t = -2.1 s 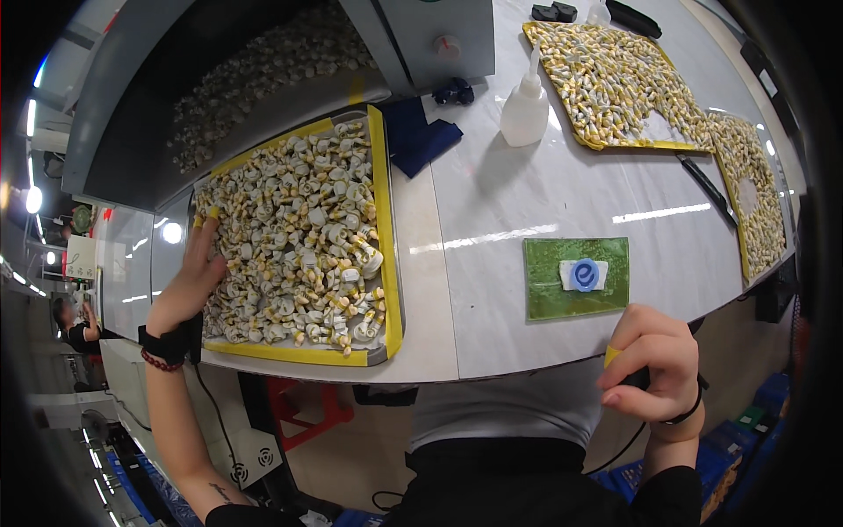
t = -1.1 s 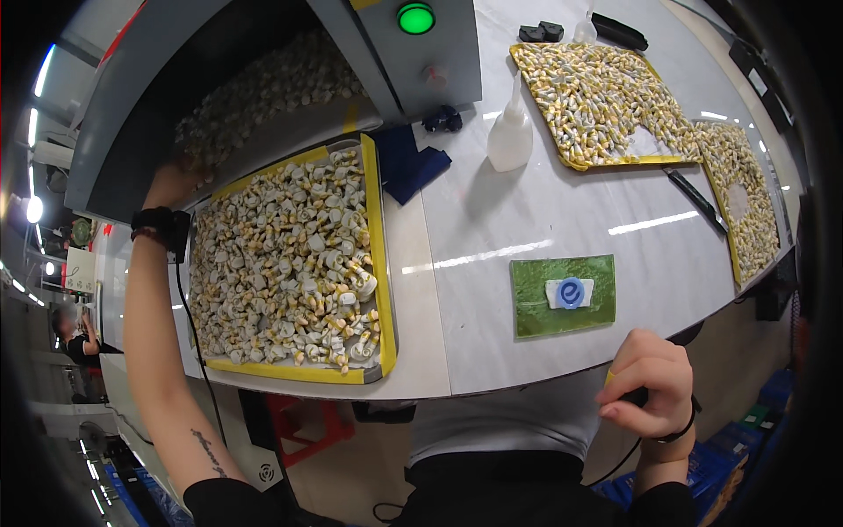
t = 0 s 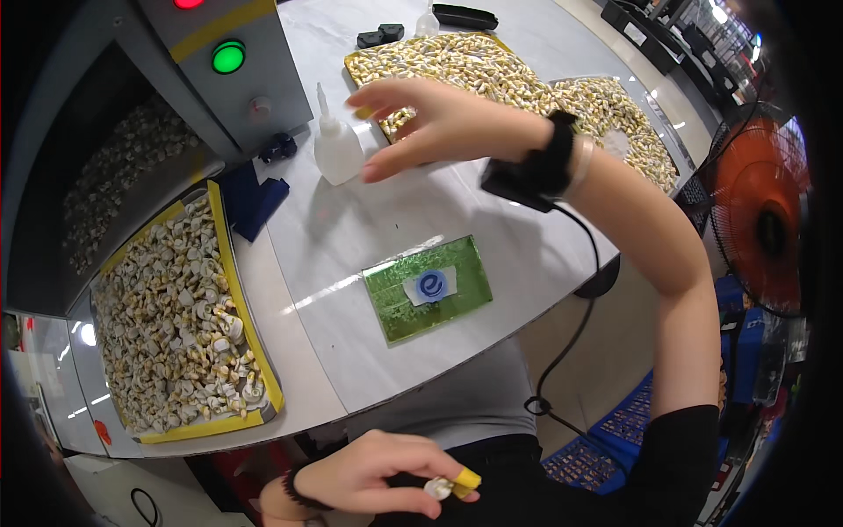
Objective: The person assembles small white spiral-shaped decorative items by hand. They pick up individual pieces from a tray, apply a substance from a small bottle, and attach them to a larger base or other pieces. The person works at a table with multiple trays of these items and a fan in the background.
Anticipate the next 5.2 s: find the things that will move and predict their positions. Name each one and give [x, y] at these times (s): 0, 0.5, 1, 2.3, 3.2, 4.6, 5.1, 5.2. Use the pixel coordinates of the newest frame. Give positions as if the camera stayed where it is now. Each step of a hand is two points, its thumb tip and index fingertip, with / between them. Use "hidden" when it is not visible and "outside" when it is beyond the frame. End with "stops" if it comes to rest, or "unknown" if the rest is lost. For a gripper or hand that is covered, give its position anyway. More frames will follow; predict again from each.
translucent glue bottle: [337, 150] [512, 260] [537, 286] [537, 294] [536, 284] [326, 139] stops
white and gold figurine body: [439, 489] [367, 459] [333, 426] hidden [342, 435] stops
left hand: [436, 510]/[462, 478] [358, 478]/[388, 442] [319, 451]/[351, 407] unknown
right hand: [375, 165]/[365, 110] [522, 283]/[508, 243] [535, 311]/[538, 277] [535, 321]/[544, 285] [540, 306]/[542, 277] [486, 122]/[487, 116] [491, 108]/[484, 103] [496, 104]/[490, 100]

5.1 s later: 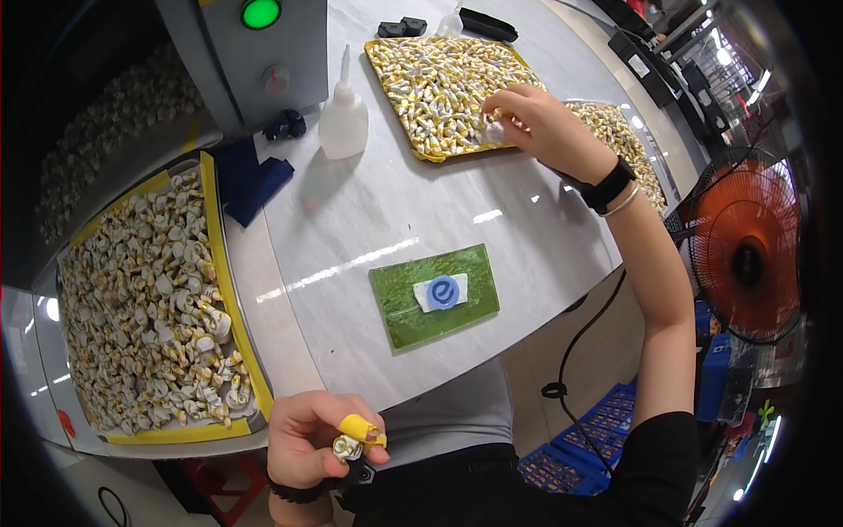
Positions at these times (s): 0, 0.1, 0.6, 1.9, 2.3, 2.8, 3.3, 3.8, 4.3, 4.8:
white and gold figurine body: [348, 448] [351, 449] [345, 452] [424, 437] [436, 439] [445, 442] [449, 432] [445, 427] [386, 412] [378, 415]
small white and yellow figurine limb: hidden [493, 116] [463, 303] [431, 427] [440, 428] [449, 429] [457, 430] [464, 431] [402, 420] [394, 425]
left hand: [337, 471]/[360, 429] [339, 471]/[361, 431] [331, 483]/[363, 434] [388, 436]/[437, 427] [413, 428]/[453, 434] [426, 428]/[459, 438] [436, 429]/[456, 420] [452, 443]/[435, 407] [398, 436]/[385, 385] [390, 442]/[379, 389]
right hand: [503, 119]/[497, 113] [513, 116]/[508, 112] [492, 303]/[480, 295] [460, 401]/[447, 410] [468, 417]/[452, 415] [479, 430]/[454, 416] [479, 424]/[457, 413] [484, 428]/[468, 420] [641, 172]/[635, 159] [626, 179]/[624, 178]

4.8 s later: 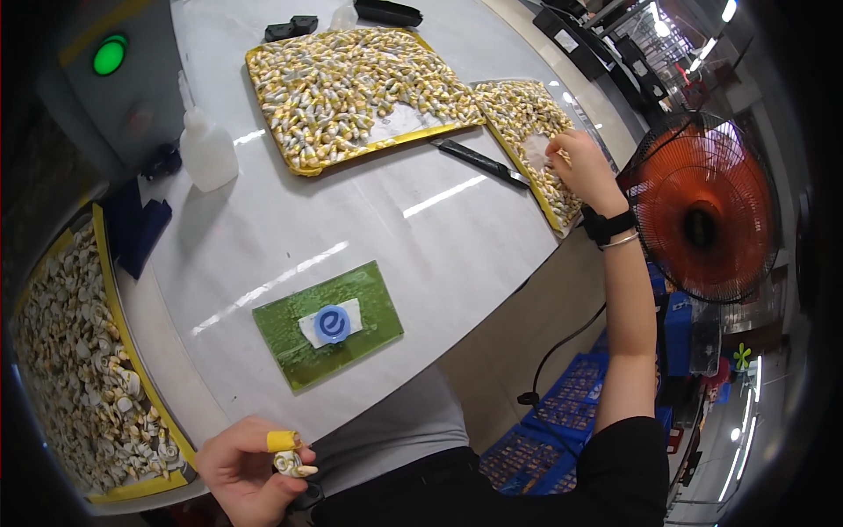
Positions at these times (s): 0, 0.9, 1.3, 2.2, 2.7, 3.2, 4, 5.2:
white and gold figurine body: [287, 462] [298, 469] [301, 472] [334, 488] [351, 498] [358, 500] [344, 475] [363, 493]
small white and yellow figurine limb: [306, 470] [321, 479] [327, 482] [364, 494] [381, 504] [387, 507] [342, 489] [375, 508]
small white and yellow figurine limb: hidden [374, 323] [368, 363] [351, 475] [355, 488] [360, 491] [359, 493] [384, 510]
left hand: [304, 488]/[284, 434] [319, 491]/[293, 447] [325, 501]/[294, 446] [366, 496]/[324, 465] [382, 497]/[341, 478] [381, 494]/[349, 486] [345, 486]/[336, 446] [379, 499]/[362, 467]
right hand: [555, 157]/[553, 156] [413, 303]/[376, 298] [384, 330]/[368, 316] [365, 467]/[353, 462] [369, 482]/[367, 476] [379, 484]/[376, 479] [375, 472]/[365, 464] [379, 485]/[373, 485]

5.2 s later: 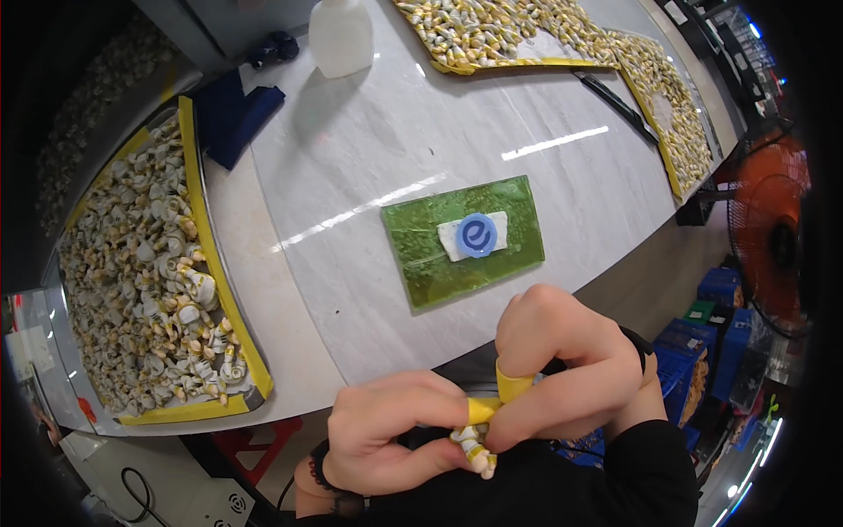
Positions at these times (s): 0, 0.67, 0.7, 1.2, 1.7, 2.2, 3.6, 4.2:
white and gold figurine body: hidden hidden hidden hidden hidden [425, 454] [453, 448] [449, 429]
small white and yellow figurine limb: hidden hidden hidden hidden [593, 40] [570, 75] [451, 442] [457, 440]
left hand: [484, 450]/[476, 410] [96, 294]/[82, 245] [92, 249]/[83, 202] [123, 93]/[124, 72] outside [406, 465]/[442, 428] [414, 453]/[482, 422] [462, 461]/[466, 399]
right hand: [491, 434]/[491, 434] [540, 393]/[559, 375] [542, 391]/[561, 374] [615, 333]/[634, 319] [585, 51]/[588, 37] [588, 79]/[571, 65] [483, 421]/[475, 428] [497, 430]/[475, 431]

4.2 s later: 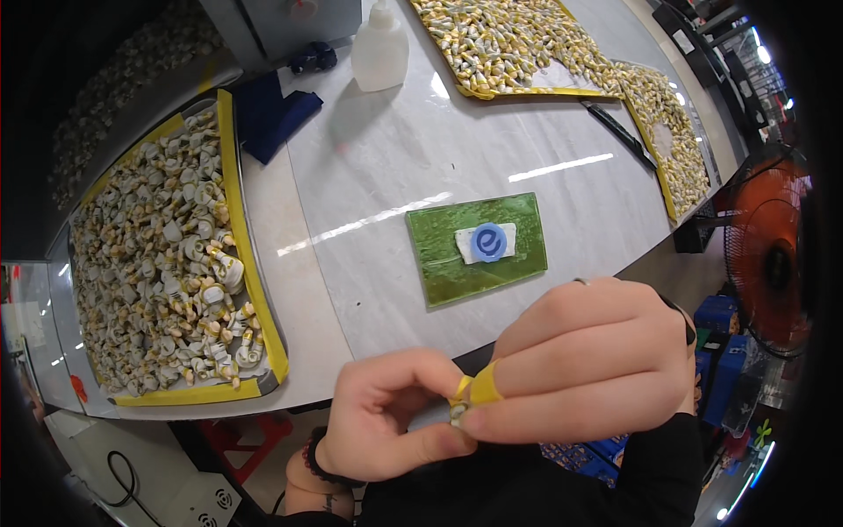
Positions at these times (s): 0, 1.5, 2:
white and gold figurine body: [458, 415] [415, 401] [416, 397]
small white and yellow figurine limb: [468, 422] [429, 421] [438, 418]
small white and yellow figurine limb: hidden [677, 125] [494, 248]
left hand: [469, 445]/[475, 388] [430, 432]/[421, 370] [432, 424]/[416, 365]
right hand: [507, 409]/[489, 406] [677, 131]/[675, 130] [544, 257]/[518, 242]

